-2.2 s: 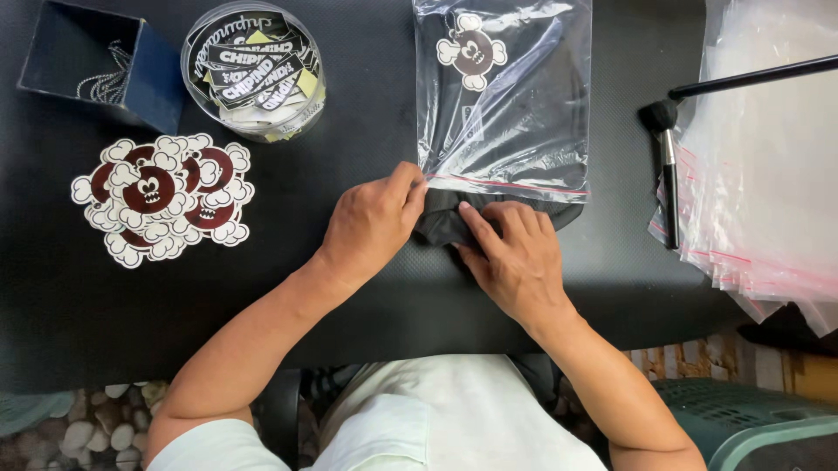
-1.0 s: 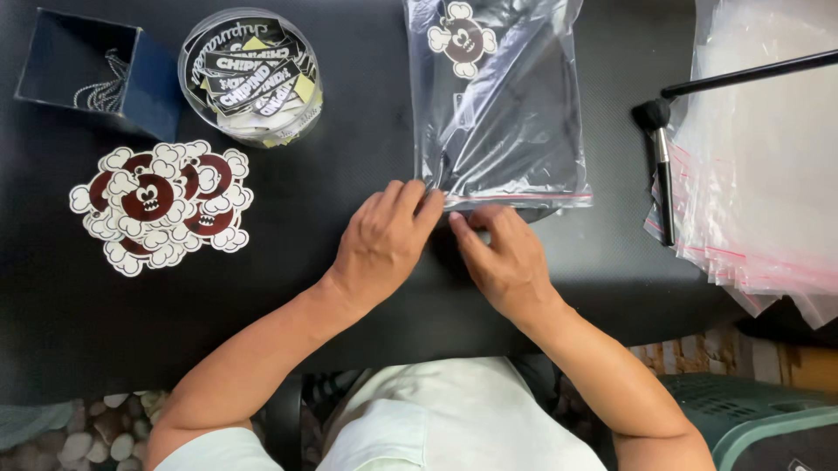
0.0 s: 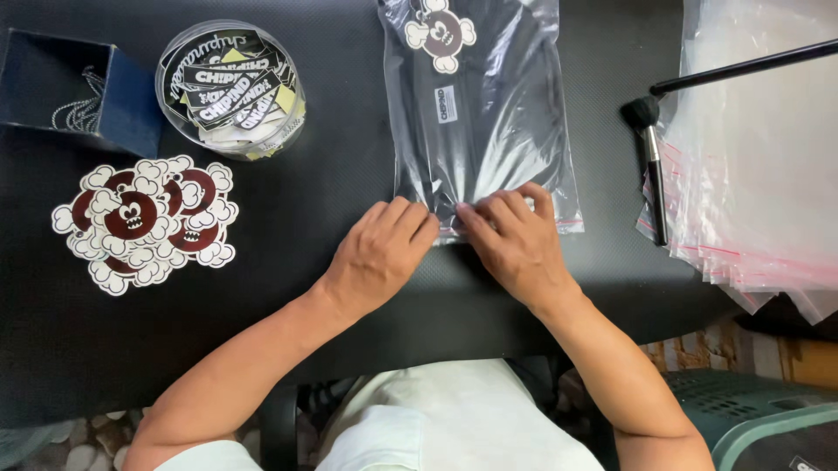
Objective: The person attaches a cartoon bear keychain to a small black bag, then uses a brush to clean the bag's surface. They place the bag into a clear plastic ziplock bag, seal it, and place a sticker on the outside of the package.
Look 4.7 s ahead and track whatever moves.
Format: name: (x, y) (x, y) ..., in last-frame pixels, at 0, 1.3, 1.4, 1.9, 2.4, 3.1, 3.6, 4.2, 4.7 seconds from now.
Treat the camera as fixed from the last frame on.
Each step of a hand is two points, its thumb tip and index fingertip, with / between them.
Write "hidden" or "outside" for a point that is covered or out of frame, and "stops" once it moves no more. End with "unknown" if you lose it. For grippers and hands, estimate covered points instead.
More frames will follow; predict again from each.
clear ziplock bag: (477, 111) (469, 99) (468, 100) (460, 95) (460, 100) (473, 130) (476, 120) (474, 140) (477, 143)
small black bag with cartoon keychain: (479, 107) (473, 108) (473, 108) (473, 108) (473, 108) (473, 108) (473, 108) (473, 108) (478, 137)
rectangular CHIPIND logo sticker: hidden hidden hidden (245, 89) (263, 84) (495, 277) (491, 160) (491, 151) (490, 148)
left hand: (424, 223)/(428, 229) (416, 224)/(421, 222) (414, 221)/(422, 221) (415, 219)/(422, 223) (412, 223)/(419, 217) (446, 195)/(436, 205) (450, 199)/(442, 209) (406, 229)/(417, 230) (377, 229)/(368, 209)
right hand: (464, 215)/(461, 213) (264, 93)/(255, 81) (262, 99)/(250, 82) (251, 83)/(273, 89) (265, 65)/(240, 62) (515, 302)/(522, 304) (498, 198)/(495, 206) (549, 229)/(541, 223) (588, 232)/(599, 200)

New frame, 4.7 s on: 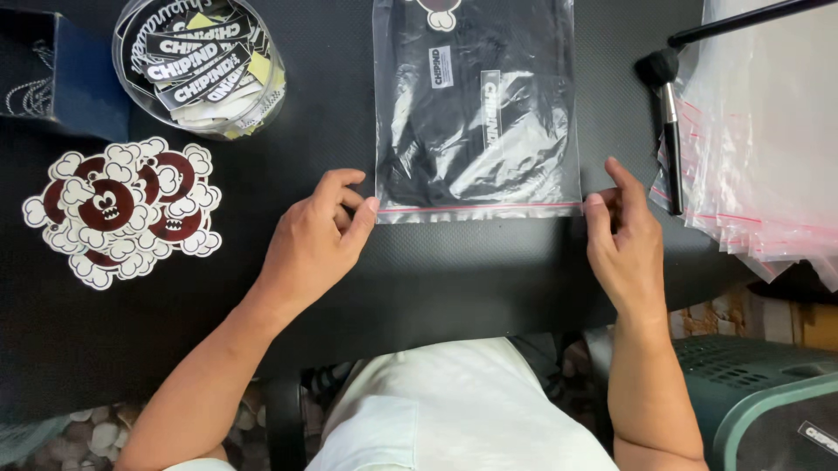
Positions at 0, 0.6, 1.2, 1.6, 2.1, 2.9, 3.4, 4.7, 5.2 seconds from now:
clear ziplock bag: (477, 105) (477, 95) (475, 122) (481, 128) (487, 181) (459, 198) (451, 198) (457, 222) (458, 215)
small black bag with cartoon keychain: (478, 98) (478, 92) (476, 122) (484, 128) (487, 180) (458, 199) (451, 207) (455, 228) (456, 225)
rectangular CHIPIND logo sticker: (491, 110) (492, 111) (503, 151) (505, 147) (538, 169) (459, 129) (445, 133) (445, 161) (443, 159)
left hand: (370, 205)/(360, 184) (374, 213)/(367, 153) (428, 226)/(426, 192) (552, 53)/(544, 7) (474, 92)/(443, 74) (427, 32)/outside (501, 55)/(478, 66) (520, 67)/(508, 68) (521, 59)/(511, 60)
right hand: (599, 199)/(612, 164) (584, 201)/(602, 152) (632, 201)/(633, 179) (610, 194)/(619, 165) (645, 103)/(659, 69) outside (569, 49)/(566, 47) (563, 57)/(556, 34) (552, 58)/(555, 67)

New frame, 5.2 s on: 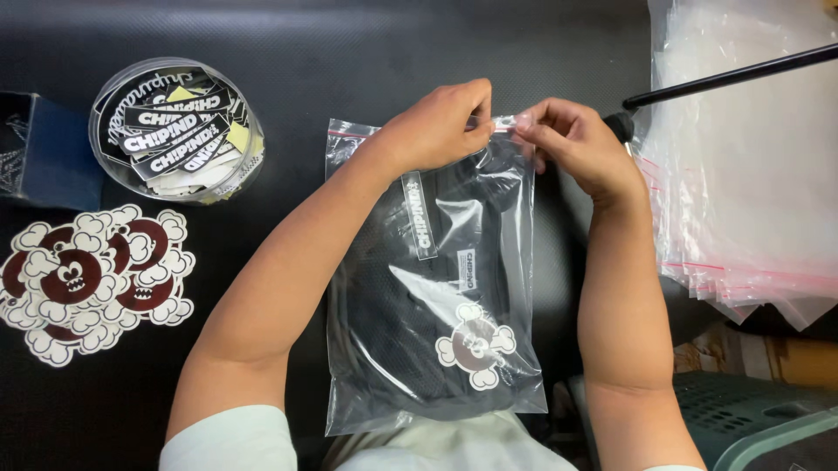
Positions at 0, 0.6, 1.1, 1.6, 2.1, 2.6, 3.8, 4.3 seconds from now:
left hand: (487, 126)/(479, 128) (486, 124)/(496, 101) (486, 126)/(504, 90) (487, 125)/(507, 82) (487, 127)/(510, 85) (489, 127)/(485, 136) (487, 126)/(486, 133) (470, 116)/(464, 134)

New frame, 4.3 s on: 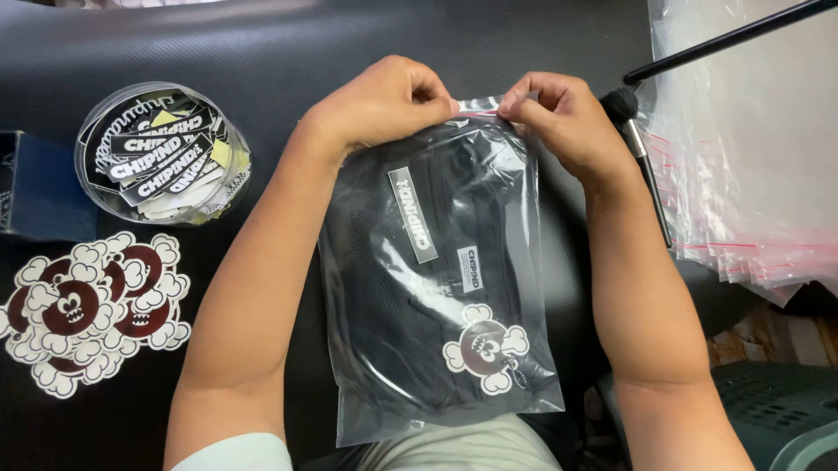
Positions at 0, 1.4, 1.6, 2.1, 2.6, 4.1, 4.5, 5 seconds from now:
left hand: (453, 108)/(449, 127) (448, 116)/(454, 126) (454, 115)/(453, 127) (454, 106)/(451, 120) (449, 96)/(450, 110) (474, 109)/(479, 119) (470, 107)/(471, 116) (466, 103)/(468, 110)

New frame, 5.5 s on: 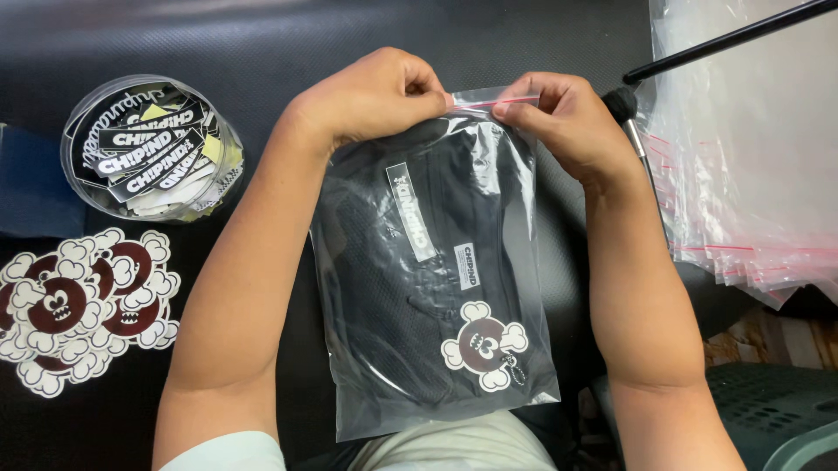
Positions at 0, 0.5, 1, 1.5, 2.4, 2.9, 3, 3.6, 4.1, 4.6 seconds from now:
rectangular CHIPIND logo sticker: (411, 212) (417, 213) (423, 217) (425, 216) (425, 215) (432, 218) (433, 219) (435, 219) stops
left hand: (448, 103)/(441, 122) (459, 105)/(452, 119) (473, 115)/(466, 124) (472, 115)/(466, 121) (464, 116)/(458, 126) (473, 119)/(458, 128) (472, 122)/(461, 128) (472, 124)/(463, 128) (468, 126)/(461, 132) (402, 119)/(398, 131)
right hand: (495, 108)/(500, 115) (506, 106)/(495, 93) (495, 117)/(494, 99) (501, 116)/(500, 82) (489, 117)/(492, 125) (500, 114)/(497, 115) (494, 118)/(493, 121) (488, 125)/(494, 130) (488, 132)/(489, 134) (486, 130)/(487, 133)

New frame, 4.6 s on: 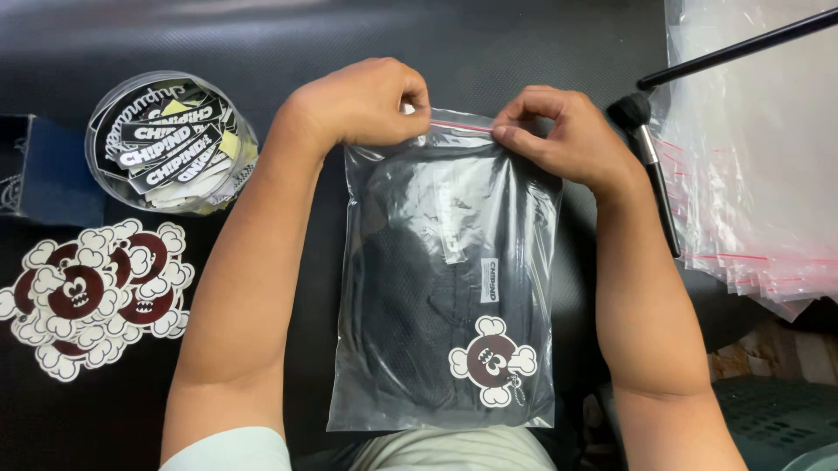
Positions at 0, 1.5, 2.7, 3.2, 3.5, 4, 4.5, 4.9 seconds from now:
rectangular CHIPIND logo sticker: (449, 216) (442, 201) stops
left hand: (415, 120)/(411, 132) (342, 115)/(351, 85) (334, 114)/(347, 103) (335, 108)/(345, 100) (348, 114)/(317, 123) (349, 111)/(352, 114) (357, 107)/(353, 106) (359, 110)/(352, 108)
right hand: (498, 132)/(499, 135) (485, 112)/(477, 102) (485, 114)/(477, 106) (486, 114)/(478, 106) (487, 114)/(479, 106) (486, 115)/(477, 108) (417, 99)/(414, 88) (388, 113)/(384, 108)

